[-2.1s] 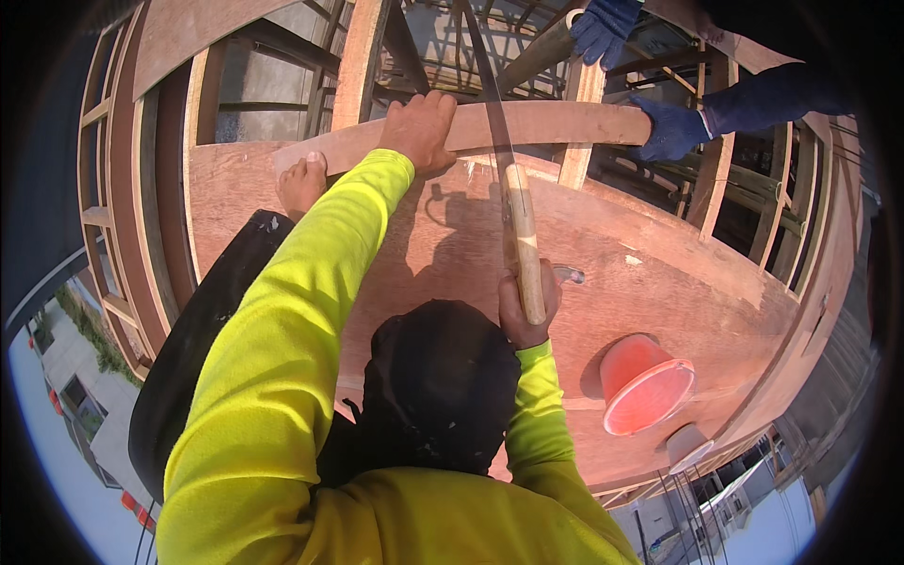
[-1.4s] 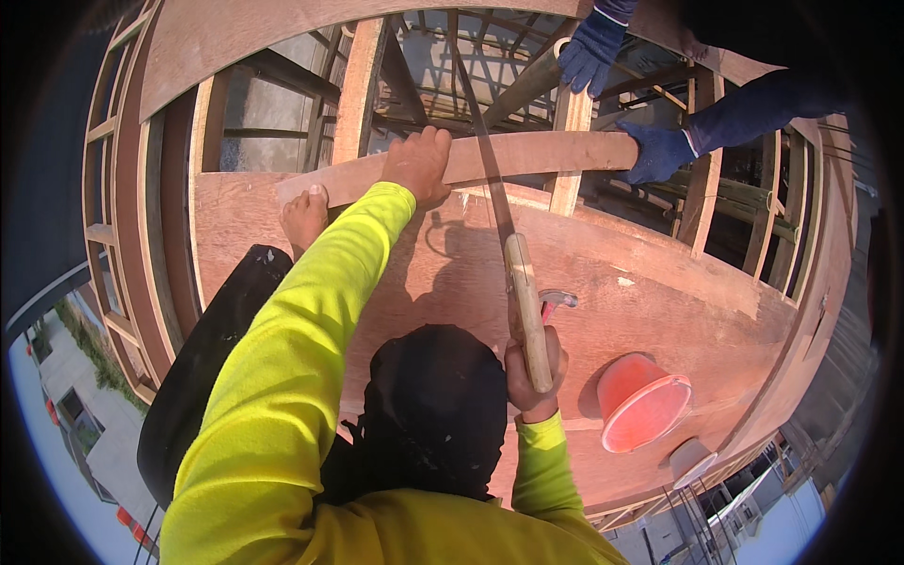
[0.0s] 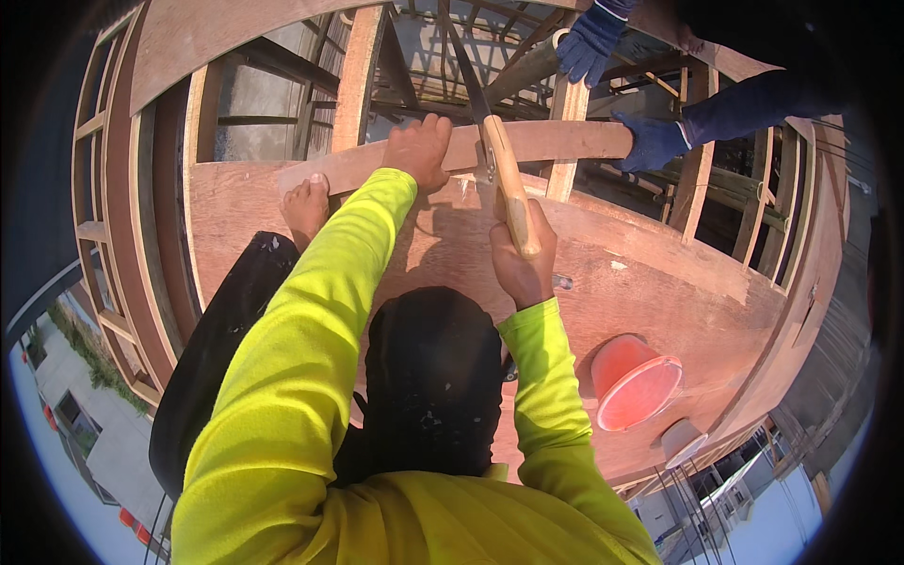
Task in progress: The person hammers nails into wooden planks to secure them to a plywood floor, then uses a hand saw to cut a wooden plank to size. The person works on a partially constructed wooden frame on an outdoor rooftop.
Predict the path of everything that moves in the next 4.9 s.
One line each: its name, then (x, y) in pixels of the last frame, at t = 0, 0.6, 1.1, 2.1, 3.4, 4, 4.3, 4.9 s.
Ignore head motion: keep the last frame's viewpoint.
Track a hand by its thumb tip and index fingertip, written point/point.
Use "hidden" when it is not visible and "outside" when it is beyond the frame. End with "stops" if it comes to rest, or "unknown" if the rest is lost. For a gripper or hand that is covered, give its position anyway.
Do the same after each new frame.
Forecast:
hand saw with wooden handle: (484, 119) (516, 274) (519, 250) (488, 119) (487, 120) (510, 283) (484, 126) (515, 296)
left hand: (440, 182)/(438, 144) (435, 170)/(431, 132) (436, 172)/(431, 134) (442, 173)/(437, 137) (441, 171)/(436, 134) (434, 178)/(428, 139) (438, 166)/(436, 133) (436, 157)/(429, 123)
right hand: (506, 257)/(511, 249) (528, 378)/(532, 369) (524, 351)/(529, 345) (500, 255)/(504, 248) (499, 252)/(505, 248) (517, 377)/(518, 369) (496, 254)/(500, 252) (522, 400)/(521, 391)

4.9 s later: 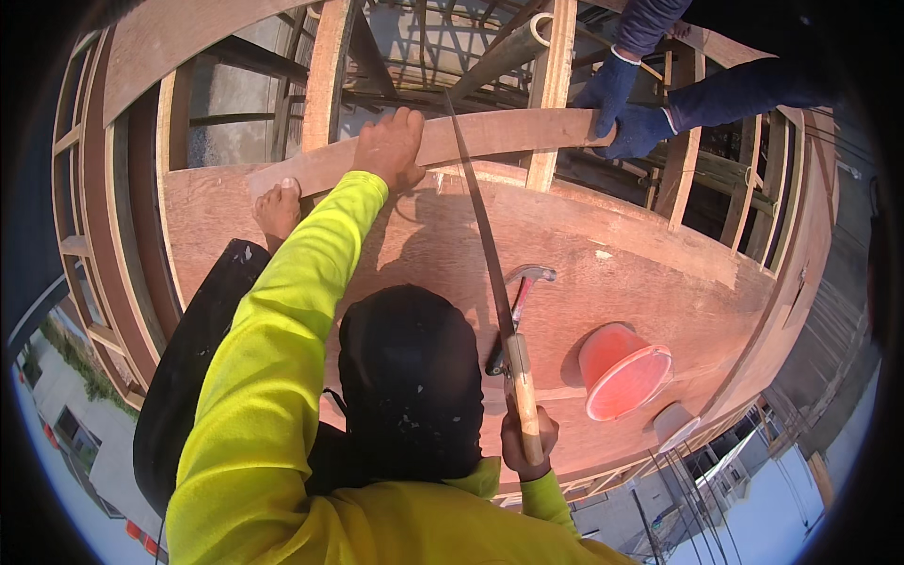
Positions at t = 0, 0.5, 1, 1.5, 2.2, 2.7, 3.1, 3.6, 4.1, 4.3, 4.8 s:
hand saw with wooden handle: (500, 294) (498, 266) (476, 170) (470, 109) (505, 277) (493, 214) (499, 244) (476, 159) (473, 126) (494, 276) (492, 246)
left hand: (420, 153)/(413, 118) (417, 159)/(412, 123) (425, 165)/(423, 129) (426, 170)/(423, 132) (422, 164)/(417, 126) (423, 175)/(419, 138) (420, 164)/(416, 126) (430, 166)/(427, 124) (428, 163)/(425, 123) (421, 163)/(416, 123) (421, 163)/(414, 126)
right hand: (508, 399)/(508, 390) (503, 355)/(505, 345) (494, 283)/(496, 278) (482, 247)/(484, 241) (511, 366)/(508, 359) (501, 314)/(500, 305) (507, 344)/(506, 339) (495, 268)/(495, 262) (484, 247)/(484, 240) (506, 365)/(505, 357) (499, 341)/(498, 334)

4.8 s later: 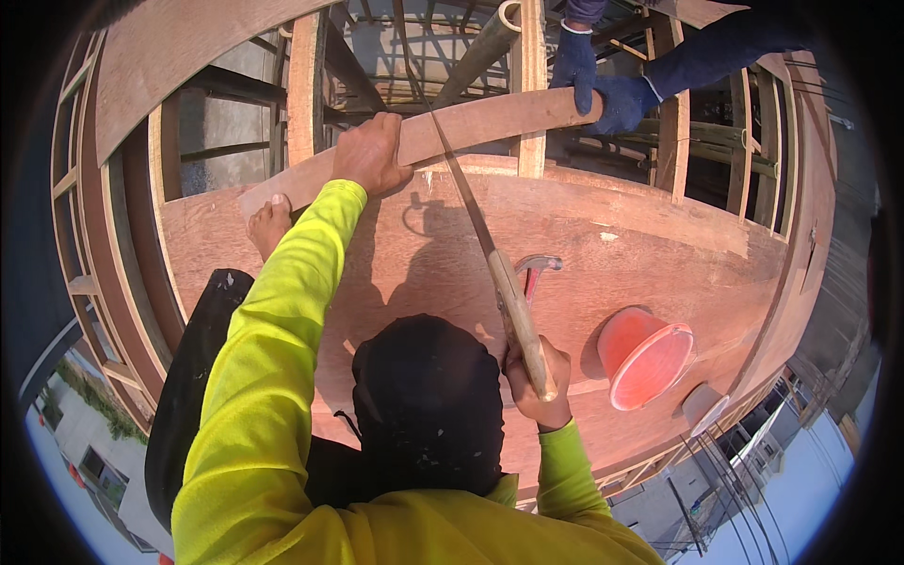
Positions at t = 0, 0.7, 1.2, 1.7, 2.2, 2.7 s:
hand saw with wooden handle: (483, 234) (477, 232) (485, 246) (575, 334) (585, 295) (594, 281)
wooden plank: (412, 138) (410, 146) (342, 168) (350, 159) (342, 160) (255, 165)
left hand: (405, 167)/(393, 131) (406, 173)/(395, 133) (405, 158)/(392, 114) (364, 188)/(351, 124) (380, 180)/(367, 127) (262, 189)/(278, 142)
right hand: (505, 333)/(503, 325) (503, 347)/(505, 341) (515, 355)/(517, 348) (531, 438)/(537, 430) (523, 348)/(535, 334) (535, 310)/(548, 300)

